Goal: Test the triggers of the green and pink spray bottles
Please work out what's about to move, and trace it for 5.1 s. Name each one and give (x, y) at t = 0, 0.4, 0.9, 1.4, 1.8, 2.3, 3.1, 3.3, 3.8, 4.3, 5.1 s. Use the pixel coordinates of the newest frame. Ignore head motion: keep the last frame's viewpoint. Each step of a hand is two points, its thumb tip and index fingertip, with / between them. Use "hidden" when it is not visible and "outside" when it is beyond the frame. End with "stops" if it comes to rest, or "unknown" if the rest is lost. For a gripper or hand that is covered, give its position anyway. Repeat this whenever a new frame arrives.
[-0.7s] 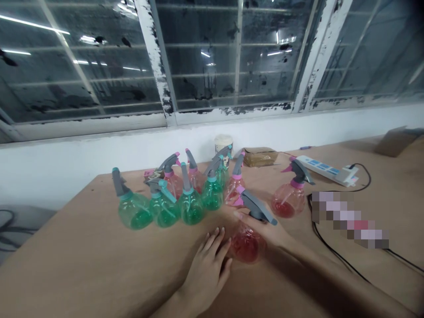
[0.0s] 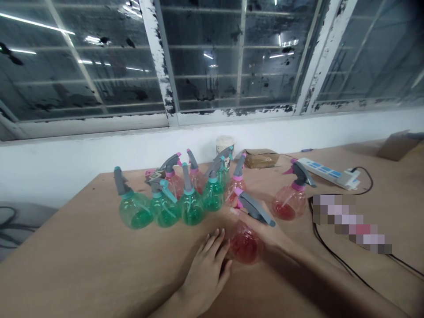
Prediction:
pink spray bottle: (244, 230) (242, 228) (239, 222) (239, 221) (240, 222) (239, 222) (238, 220) (239, 222) stops

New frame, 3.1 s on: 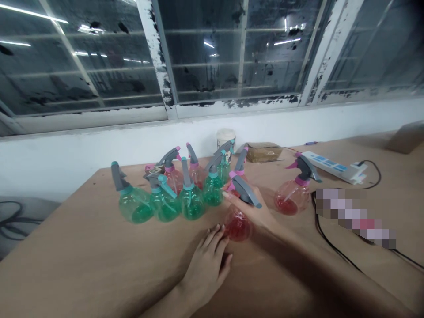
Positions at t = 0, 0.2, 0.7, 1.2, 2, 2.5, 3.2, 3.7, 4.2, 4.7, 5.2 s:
pink spray bottle: (238, 216) (240, 217) (240, 218) (239, 218) (240, 219) (240, 218) (239, 219) (243, 225) (250, 241) (265, 220) (262, 191)
right hand: (227, 196)/(226, 190) (228, 195)/(231, 198) (229, 195)/(225, 189) (228, 198)/(224, 188) (227, 197)/(232, 199) (230, 197)/(226, 188) (229, 198)/(225, 188) (234, 198)/(234, 194) (239, 205)/(241, 204) (260, 191)/(259, 185) (254, 172)/(264, 156)

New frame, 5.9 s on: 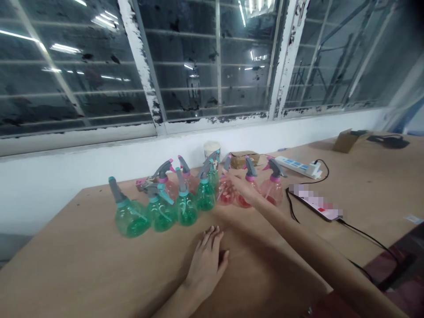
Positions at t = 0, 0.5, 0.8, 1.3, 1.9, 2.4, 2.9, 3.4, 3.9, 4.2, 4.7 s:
pink spray bottle: (226, 186) (225, 188) (227, 190) (237, 215) (242, 219) (242, 219) (241, 221) (241, 218) (240, 217) (238, 214) hidden
right hand: (224, 170)/(221, 182) (224, 173)/(221, 178) (229, 182)/(229, 188) (244, 199)/(248, 210) (266, 216)/(260, 201) (233, 208)/(234, 184) (230, 201)/(230, 196) (232, 199)/(231, 196) (230, 198)/(229, 192) (229, 195)/(228, 190) unknown

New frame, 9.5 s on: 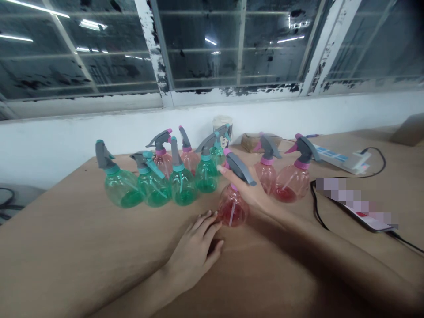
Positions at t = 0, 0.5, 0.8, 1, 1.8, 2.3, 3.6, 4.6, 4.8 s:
pink spray bottle: (233, 200) (235, 203) (234, 202) (234, 202) (234, 204) (233, 199) (229, 176) (229, 171) (229, 171)
right hand: (222, 170)/(224, 173) (225, 172)/(227, 176) (224, 174)/(223, 170) (225, 174)/(223, 170) (223, 171)/(232, 179) (223, 170)/(225, 166) (227, 154)/(238, 138) (192, 156)/(200, 131) (187, 156)/(199, 142)

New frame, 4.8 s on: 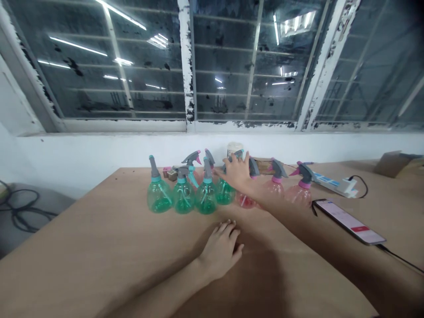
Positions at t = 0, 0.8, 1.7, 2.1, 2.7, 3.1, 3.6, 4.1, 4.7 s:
green spray bottle: (225, 186) (232, 200) (249, 228) (253, 234) (248, 226) (245, 224) stops
left hand: (241, 246)/(241, 234) (241, 245)/(243, 239) (253, 254)/(241, 220) (259, 262)/(244, 226) (252, 249)/(238, 218) (248, 244)/(236, 215) (246, 239)/(233, 209) (247, 238)/(234, 209) (248, 242)/(235, 211)
right hand: (215, 170)/(224, 161) (233, 183)/(231, 182) (255, 220)/(267, 181) (245, 209)/(243, 194) (239, 197)/(240, 198) (238, 197)/(236, 193) (235, 194)/(232, 190) (236, 194)/(233, 190) (239, 194)/(236, 192)

